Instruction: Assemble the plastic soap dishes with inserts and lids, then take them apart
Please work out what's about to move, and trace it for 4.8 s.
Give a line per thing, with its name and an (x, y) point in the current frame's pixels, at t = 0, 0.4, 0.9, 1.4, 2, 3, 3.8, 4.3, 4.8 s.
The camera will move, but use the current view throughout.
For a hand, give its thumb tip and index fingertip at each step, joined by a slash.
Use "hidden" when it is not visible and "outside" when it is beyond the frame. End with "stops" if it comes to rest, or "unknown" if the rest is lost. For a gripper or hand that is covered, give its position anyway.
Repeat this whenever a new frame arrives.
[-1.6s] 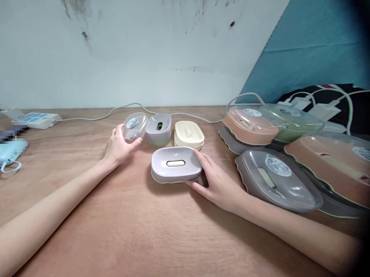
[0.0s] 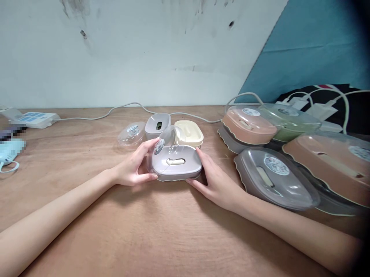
gray soap dish with cream base: (176, 164) (175, 164) (174, 168) (173, 168) (174, 169) (174, 170) (201, 174) (240, 172) (298, 169)
clear lid with sticker: (165, 148) (171, 156) (174, 164) (173, 163) (174, 165) (174, 166) (202, 169) (241, 166) (301, 161)
left hand: (156, 178)/(161, 139) (157, 182)/(168, 148) (163, 191)/(172, 156) (164, 186)/(173, 156) (166, 191)/(175, 158) (164, 191)/(175, 157) (163, 182)/(171, 147) (163, 181)/(176, 160) (168, 187)/(177, 168)
right hand: (189, 178)/(192, 147) (189, 179)/(195, 143) (189, 181)/(195, 142) (190, 182)/(191, 145) (187, 183)/(190, 148) (186, 185)/(191, 150) (214, 196)/(210, 164) unknown

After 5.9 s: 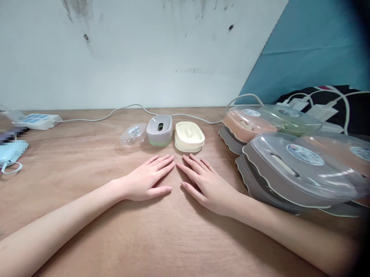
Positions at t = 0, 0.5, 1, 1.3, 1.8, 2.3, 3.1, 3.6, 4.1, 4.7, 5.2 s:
cream soap dish base: (189, 132) (189, 132) (189, 132) (189, 132) (194, 128) (192, 127) (174, 169) (179, 168) (178, 171) stops
left hand: (172, 191)/(177, 165) (172, 190)/(176, 165) (170, 180)/(177, 161) (180, 158)/(187, 141) (194, 149)/(195, 136) (195, 140)/(194, 139) (165, 191)/(164, 171) (160, 183)/(174, 164) (158, 185)/(172, 155) (159, 160)/(164, 141) (147, 149)/(143, 134)
right hand: (184, 183)/(176, 163) (184, 183)/(177, 163) (183, 183)/(176, 164) (185, 178)/(191, 156) (186, 177)/(191, 155) (189, 174)/(198, 145) (190, 181)/(186, 166) (193, 181)/(190, 175) (190, 184)/(188, 154) (189, 184)/(185, 161) (189, 184)/(185, 162)

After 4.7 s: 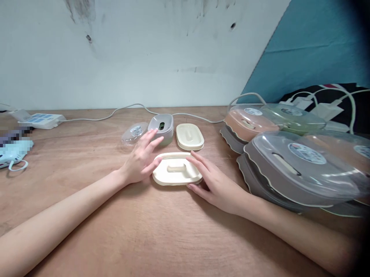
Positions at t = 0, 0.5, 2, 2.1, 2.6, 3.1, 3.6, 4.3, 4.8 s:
gray slotted insert: (161, 127) (161, 127) (162, 126) (161, 126) (160, 127) (160, 128) (160, 126) (162, 139) (169, 148)
left hand: (160, 158)/(164, 140) (147, 147)/(144, 133) (168, 140)/(161, 132) (168, 140)/(161, 132) (168, 142)/(160, 133) (169, 142)/(160, 133) (169, 143)/(158, 133) (156, 161)/(158, 151) (158, 171)/(162, 158)
right hand: (189, 183)/(185, 159) (189, 183)/(185, 160) (189, 183)/(185, 161) (189, 184)/(184, 161) (189, 184)/(184, 161) (189, 184)/(184, 161) (189, 184)/(185, 161) (189, 184)/(189, 154) (190, 183)/(193, 149)

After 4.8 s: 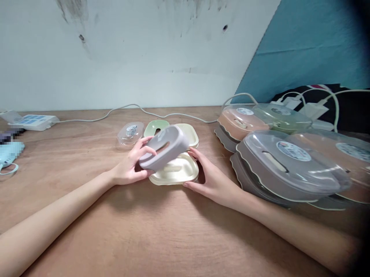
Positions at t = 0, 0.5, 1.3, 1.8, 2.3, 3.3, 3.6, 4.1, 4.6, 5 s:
cream soap dish base: (175, 171) (172, 183) stops
gray slotted insert: (164, 148) (171, 166) stops
clear lid with sticker: (131, 132) (131, 132) (131, 132) (132, 132) (133, 133) (134, 132) (134, 131) (134, 130) (154, 144) (168, 158)
left hand: (153, 171)/(157, 158) (153, 183)/(167, 153) (156, 183)/(168, 156) (140, 145)/(136, 130) (142, 143)/(134, 130) (138, 141)/(132, 128) (138, 142)/(131, 128) (138, 138)/(130, 125) (152, 162)/(155, 137) (156, 178)/(165, 148)
right hand: (185, 183)/(187, 148) (185, 183)/(184, 149) (183, 183)/(180, 154) (184, 182)/(180, 155) (184, 181)/(180, 155) (184, 182)/(181, 156) (184, 182)/(181, 156) (184, 182)/(182, 153) (184, 182)/(190, 144) (184, 181)/(195, 138)

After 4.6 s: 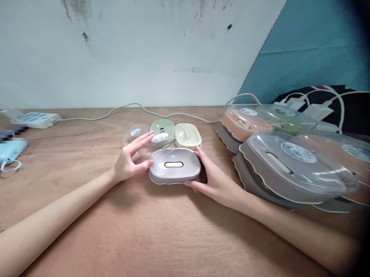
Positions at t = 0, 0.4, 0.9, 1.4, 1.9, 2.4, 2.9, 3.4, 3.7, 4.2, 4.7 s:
cream soap dish base: (174, 182) (174, 182) (174, 183) (174, 184) (173, 183) (173, 183) (176, 191) (202, 206) (214, 198) (209, 166) (214, 155)
gray slotted insert: (174, 165) (174, 165) (174, 167) (174, 167) (172, 167) (172, 166) (177, 172) (205, 182) (219, 175) (211, 150) (214, 140)
clear lid with sticker: (158, 143) (171, 157) (174, 161) (174, 163) (172, 163) (172, 163) (177, 168) (205, 175) (220, 169) (212, 145) (214, 135)
cream soap dish base: (188, 135) (188, 135) (188, 135) (188, 135) (188, 135) (188, 135) (188, 135) (188, 135) (187, 137) (177, 150) (179, 164)
left hand: (155, 161)/(158, 136) (159, 177)/(169, 148) (160, 182)/(174, 158) (163, 184)/(172, 162) (161, 183)/(171, 162) (161, 183)/(169, 162) (162, 184)/(174, 162) (177, 155)/(186, 144) (178, 159)/(185, 149) (169, 170)/(174, 162) (169, 181)/(163, 173)
right hand: (187, 181)/(193, 144) (187, 180)/(198, 138) (187, 183)/(191, 148) (185, 183)/(192, 156) (186, 182)/(186, 148) (187, 181)/(188, 147) (191, 194)/(179, 164) (208, 205)/(194, 185) (213, 194)/(207, 173) (219, 166)/(203, 150) (198, 171)/(194, 151)

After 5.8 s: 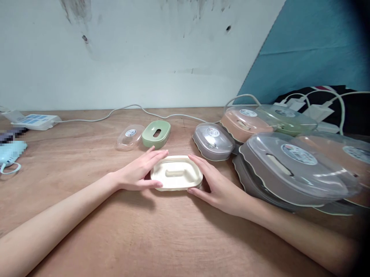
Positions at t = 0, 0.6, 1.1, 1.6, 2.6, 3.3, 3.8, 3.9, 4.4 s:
cream soap dish base: (176, 173) (175, 173) (176, 173) (176, 174) (177, 190) stops
green slotted insert: (156, 134) (156, 142) (160, 138) (160, 137) (176, 172) stops
clear lid with sticker: (131, 137) (131, 137) (131, 137) (131, 137) (133, 137) (145, 137) (158, 135) (159, 135) (176, 166)
left hand: (165, 184)/(173, 153) (158, 155)/(150, 144) (149, 147)/(151, 139) (148, 147)/(152, 140) (148, 147)/(143, 130) (149, 145)/(141, 132) (147, 143)/(153, 136) (147, 144)/(153, 136) (165, 189)/(176, 161)
right hand: (189, 187)/(186, 156) (189, 189)/(187, 158) (190, 189)/(187, 156) (189, 188)/(187, 155) (190, 189)/(187, 155) (190, 189)/(186, 154) (190, 189)/(187, 154) (189, 189)/(187, 154) (190, 186)/(198, 146)

